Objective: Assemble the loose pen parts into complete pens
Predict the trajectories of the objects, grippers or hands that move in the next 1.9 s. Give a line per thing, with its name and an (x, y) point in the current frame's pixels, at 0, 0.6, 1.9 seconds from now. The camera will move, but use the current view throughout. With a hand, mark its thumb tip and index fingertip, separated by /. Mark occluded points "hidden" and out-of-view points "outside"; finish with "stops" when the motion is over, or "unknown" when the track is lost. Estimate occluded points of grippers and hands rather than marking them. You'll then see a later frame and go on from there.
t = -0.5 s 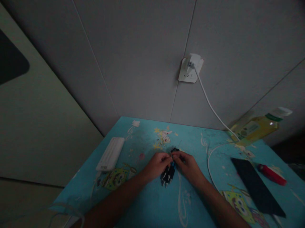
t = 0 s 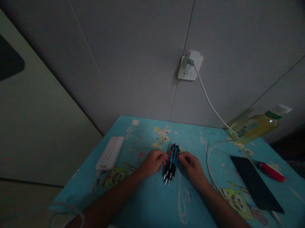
right hand: (180, 156)/(179, 161) (184, 154)/(181, 159) (174, 157)/(172, 157)

